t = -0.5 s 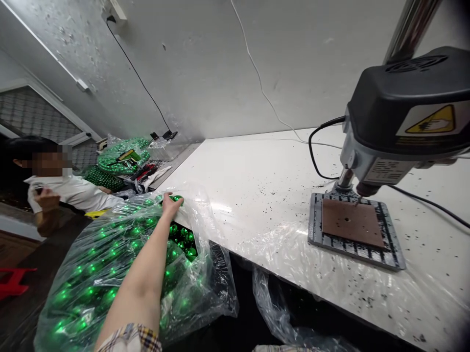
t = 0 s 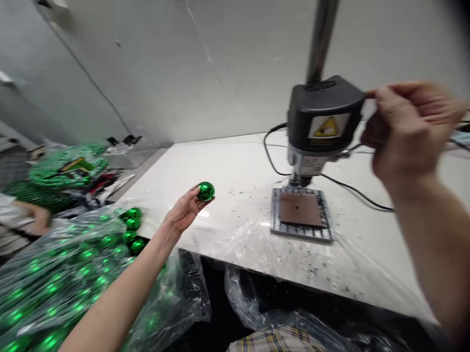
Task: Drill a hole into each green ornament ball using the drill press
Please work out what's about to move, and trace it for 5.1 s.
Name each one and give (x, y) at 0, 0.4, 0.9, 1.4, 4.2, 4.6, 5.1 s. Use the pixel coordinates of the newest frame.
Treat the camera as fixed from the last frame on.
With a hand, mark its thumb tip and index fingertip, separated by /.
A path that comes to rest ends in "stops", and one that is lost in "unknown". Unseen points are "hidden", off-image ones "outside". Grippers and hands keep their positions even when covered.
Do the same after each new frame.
shiny green ornament ball: (206, 192) (286, 195) (299, 200) (300, 199) hidden hidden hidden
shiny green ornament ball: hidden hidden hidden hidden (150, 235) (250, 202) (276, 191)
drill press lever with red handle: hidden (405, 110) (409, 109) (408, 151) (388, 130) (406, 116) (412, 111)
left hand: (201, 188)/(203, 186) (289, 197)/(282, 189) (302, 207)/(295, 192) (306, 207)/(295, 193) (157, 232)/(153, 226) (256, 204)/(253, 195) (269, 185)/(271, 183)

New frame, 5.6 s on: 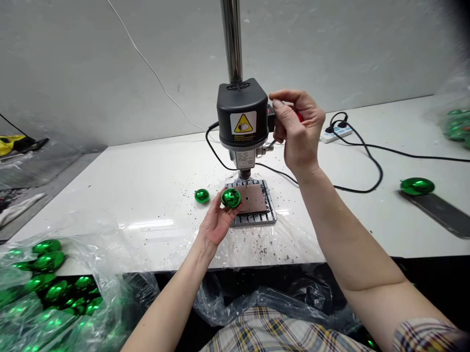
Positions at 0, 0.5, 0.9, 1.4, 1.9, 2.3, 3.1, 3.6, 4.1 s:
shiny green ornament ball: (231, 198) (240, 192) (245, 192) (247, 193) (248, 193) (247, 193) (244, 203) (253, 281) hidden
drill press lever with red handle: (295, 117) (296, 118) (297, 118) (297, 123) (297, 153) (292, 169) (284, 109) (282, 112) (281, 113)
left hand: (223, 193)/(227, 189) (244, 195)/(236, 185) (250, 199)/(244, 186) (254, 197)/(243, 188) (254, 197)/(244, 189) (254, 198)/(244, 188) (252, 209)/(242, 199) (263, 315)/(263, 287) (214, 204)/(208, 191)
right hand: (275, 98)/(268, 101) (281, 96)/(269, 100) (278, 99)/(268, 101) (274, 107)/(269, 106) (279, 134)/(278, 132) (282, 159)/(280, 150) (274, 75)/(268, 84) (276, 84)/(268, 88) (274, 80)/(267, 86)

